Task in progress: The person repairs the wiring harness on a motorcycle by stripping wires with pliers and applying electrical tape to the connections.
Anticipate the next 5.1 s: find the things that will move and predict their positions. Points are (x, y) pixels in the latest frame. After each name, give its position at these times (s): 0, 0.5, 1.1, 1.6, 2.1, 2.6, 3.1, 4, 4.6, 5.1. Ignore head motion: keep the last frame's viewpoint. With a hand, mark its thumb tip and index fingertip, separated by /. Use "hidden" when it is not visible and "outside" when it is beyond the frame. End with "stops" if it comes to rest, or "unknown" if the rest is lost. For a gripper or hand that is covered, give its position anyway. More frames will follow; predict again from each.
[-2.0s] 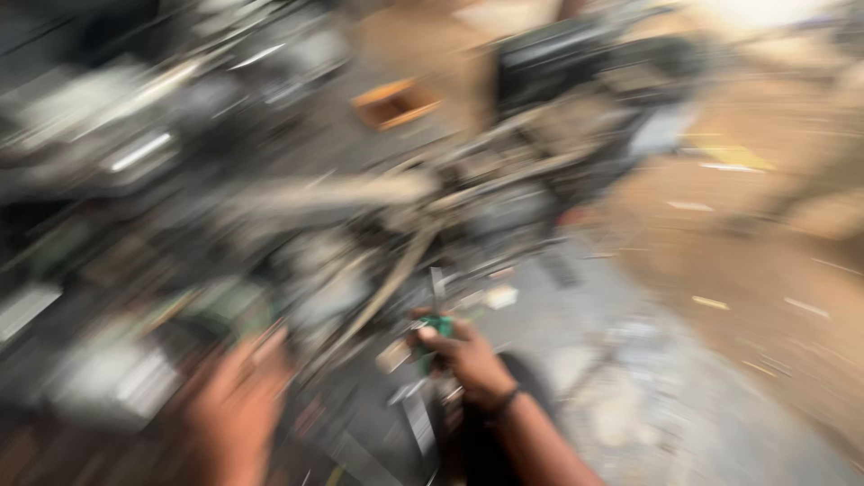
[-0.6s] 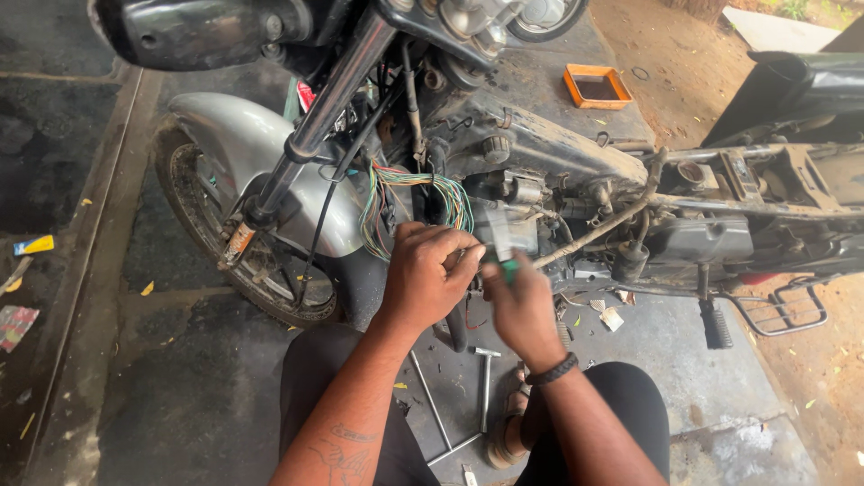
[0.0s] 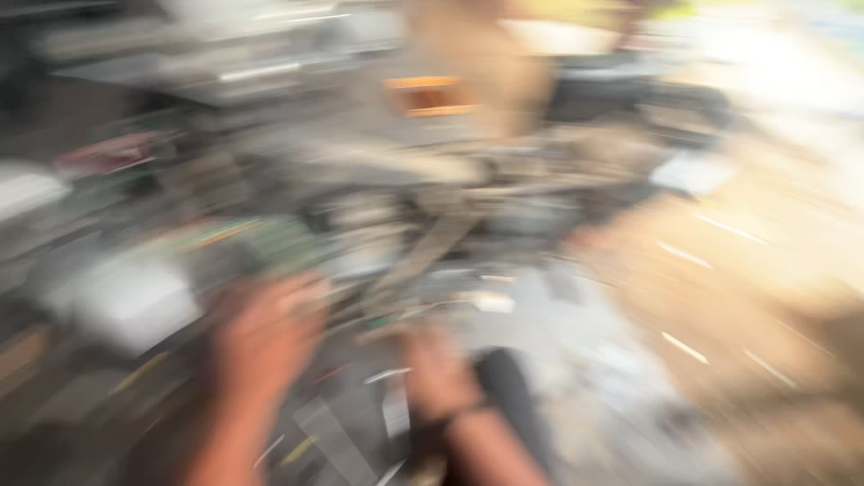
green-handled pliers: hidden hidden (318, 332) (318, 325) (265, 320) (241, 316) (234, 328) (273, 304) (249, 307) (230, 319)
multicoloured wiring harness: (281, 246) (265, 260) (244, 279) (241, 283) (234, 283) (249, 270) (249, 266) (251, 260) (258, 263) (266, 263)
left hand: (337, 291)/(328, 277) (421, 271)/(414, 257) (276, 304)/(271, 292) (276, 313)/(263, 313) (198, 296)/(192, 297) (233, 293)/(240, 304) (232, 304)/(250, 309) (225, 284)/(237, 311) (239, 293)/(249, 314) (222, 301)/(219, 322)
right hand: (437, 347)/(427, 331) (365, 363)/(352, 342) (337, 336)/(330, 310) (342, 314)/(352, 293) (295, 317)/(305, 305) (274, 318)/(279, 282) (250, 346)/(268, 299) (282, 316)/(271, 284) (259, 317)/(271, 298) (239, 321)/(252, 319)

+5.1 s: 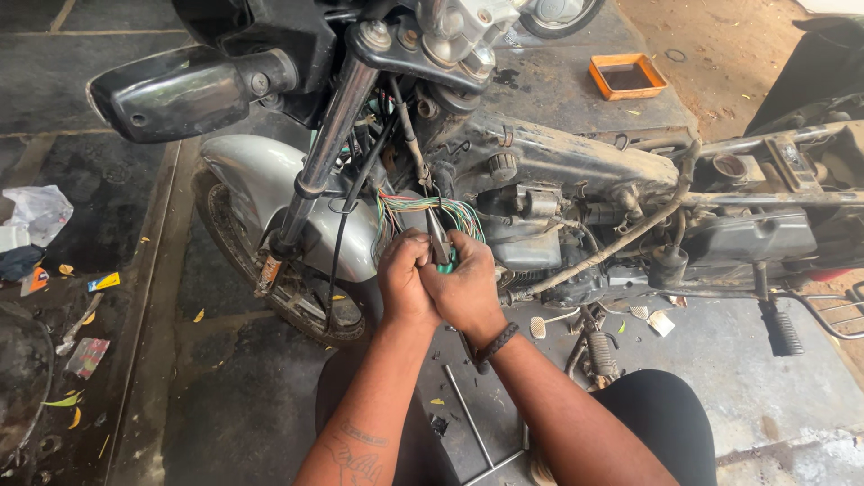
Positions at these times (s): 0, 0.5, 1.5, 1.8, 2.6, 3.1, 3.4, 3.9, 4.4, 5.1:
green-handled pliers: (441, 257) (448, 259) (538, 232) (552, 257) (764, 137) (756, 145) stops
multicoloured wiring harness: (462, 219) (461, 219) (465, 233) (465, 231) (464, 236) (460, 236) (456, 231) (453, 223) stops
left hand: (420, 242)/(414, 259) (425, 242)/(416, 262) (402, 231)/(399, 258) (416, 230)/(420, 261) (440, 248)/(440, 241) (430, 273)/(435, 263) (451, 308)/(448, 299) (445, 295)/(453, 273) (451, 273)/(443, 265) (450, 279)/(450, 270)
right hand: (430, 263)/(439, 264) (428, 263)/(431, 264) (529, 203)/(539, 228) (541, 229)/(542, 248) (727, 146)/(763, 120) (739, 191)/(741, 182) (512, 297)/(514, 285) (468, 319)/(468, 312) (469, 292)/(470, 286) (466, 290)/(464, 285)

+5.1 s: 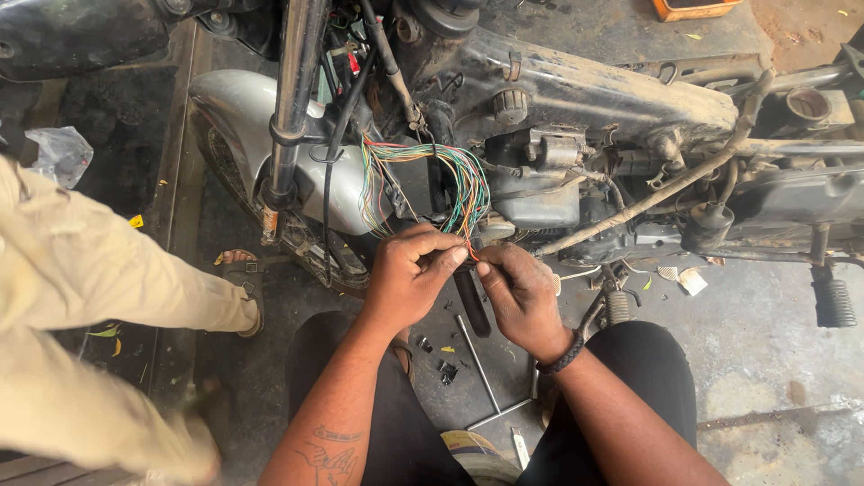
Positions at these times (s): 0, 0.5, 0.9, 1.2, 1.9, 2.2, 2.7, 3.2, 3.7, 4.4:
multicoloured wiring harness: (468, 185) (468, 183) (465, 183) (465, 181) (474, 193) (474, 200) (476, 202) (485, 198) (471, 198) (466, 201)
left hand: (464, 251)/(465, 240) (461, 252)/(466, 243) (460, 254)/(461, 250) (465, 259)/(461, 258) (471, 272)/(469, 271) (473, 280)/(471, 278) (476, 285)/(475, 283) (486, 280)/(478, 277) (481, 275)/(475, 273) (474, 273)/(469, 268)
right hand: (482, 264)/(481, 258) (479, 267)/(478, 260) (476, 269)/(475, 264) (483, 267)/(496, 241) (531, 260)/(528, 244) (516, 284)/(476, 263) (498, 293)/(472, 280) (499, 276)/(500, 274) (529, 272)/(504, 259) (488, 268)/(482, 262)

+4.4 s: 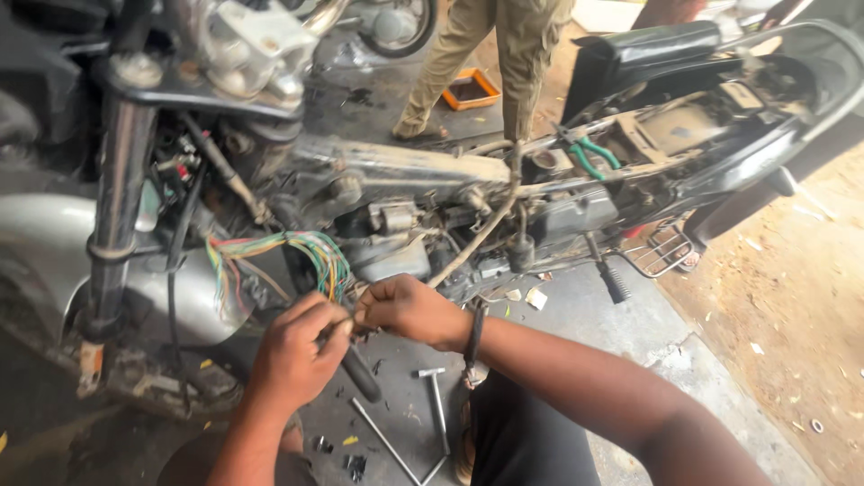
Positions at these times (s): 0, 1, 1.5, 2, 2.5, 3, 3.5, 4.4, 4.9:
multicoloured wiring harness: (324, 261) (307, 265) (300, 267) (310, 260) (314, 263) (310, 255) (341, 256) stops
right hand: (361, 319)/(353, 314) (350, 318)/(338, 297) (349, 340)/(341, 323) (364, 334)/(348, 313) (355, 315)/(350, 318) (350, 329)/(352, 319) (377, 335)/(375, 310) (370, 338)/(371, 319) (386, 336)/(390, 335)

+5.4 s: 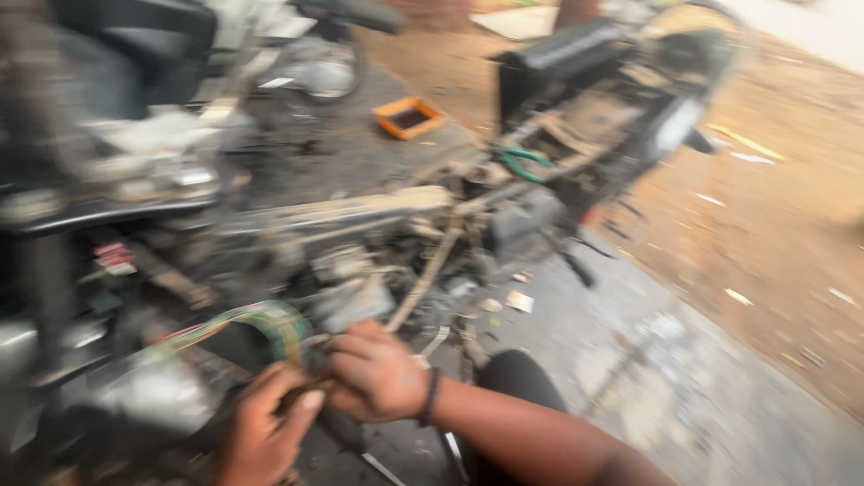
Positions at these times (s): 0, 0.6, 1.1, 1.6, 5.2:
multicoloured wiring harness: (281, 328) (291, 315) (288, 315) (290, 314) (267, 352)
left hand: (309, 395)/(306, 393) (323, 367)/(322, 368) (325, 363)/(325, 361) (322, 359)/(318, 354) (277, 392)/(276, 389)
right hand: (331, 391)/(332, 375) (369, 335)/(374, 338) (326, 344)/(334, 350) (355, 329)/(354, 333) (311, 395)/(306, 369)

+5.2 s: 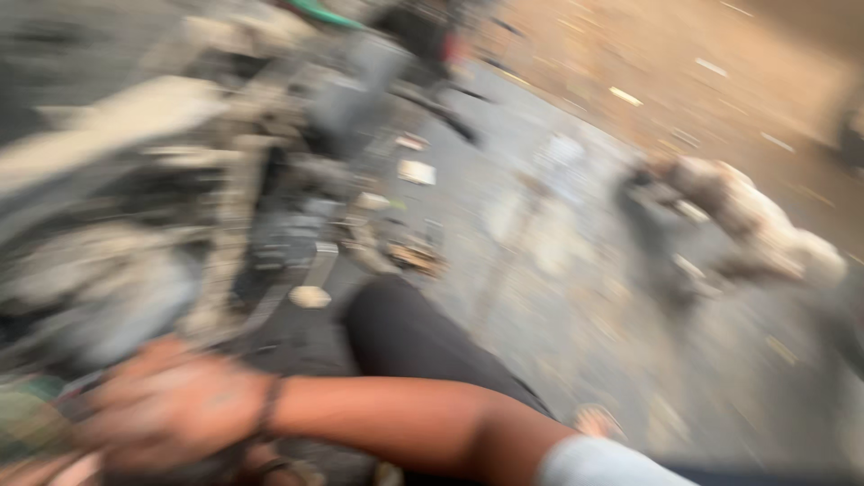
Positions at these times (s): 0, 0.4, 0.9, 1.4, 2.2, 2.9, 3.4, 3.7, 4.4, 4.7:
multicoloured wiring harness: (27, 416) outside (8, 400) outside (33, 359) stops
black electrical tape roll: (214, 49) (214, 49) (263, 60) (142, 384) outside outside (111, 454) (90, 476) (124, 473) outside
left hand: (89, 444)/(87, 438) (36, 467)/(26, 462) (39, 453)/(38, 452) (30, 449)/(17, 443) (86, 467)/(124, 409) (100, 446)/(123, 406) (123, 416)/(158, 392) (129, 417)/(173, 407) outside/(73, 459) (197, 473)/(113, 484)
right hand: (124, 448)/(95, 424) (180, 244)/(174, 221) (256, 91)/(274, 68) (189, 394)/(170, 371) (168, 482)/(152, 438) (154, 439)/(165, 429) (159, 446)/(148, 415) (171, 439)/(159, 433) (208, 445)/(197, 426) (226, 444)/(222, 420)

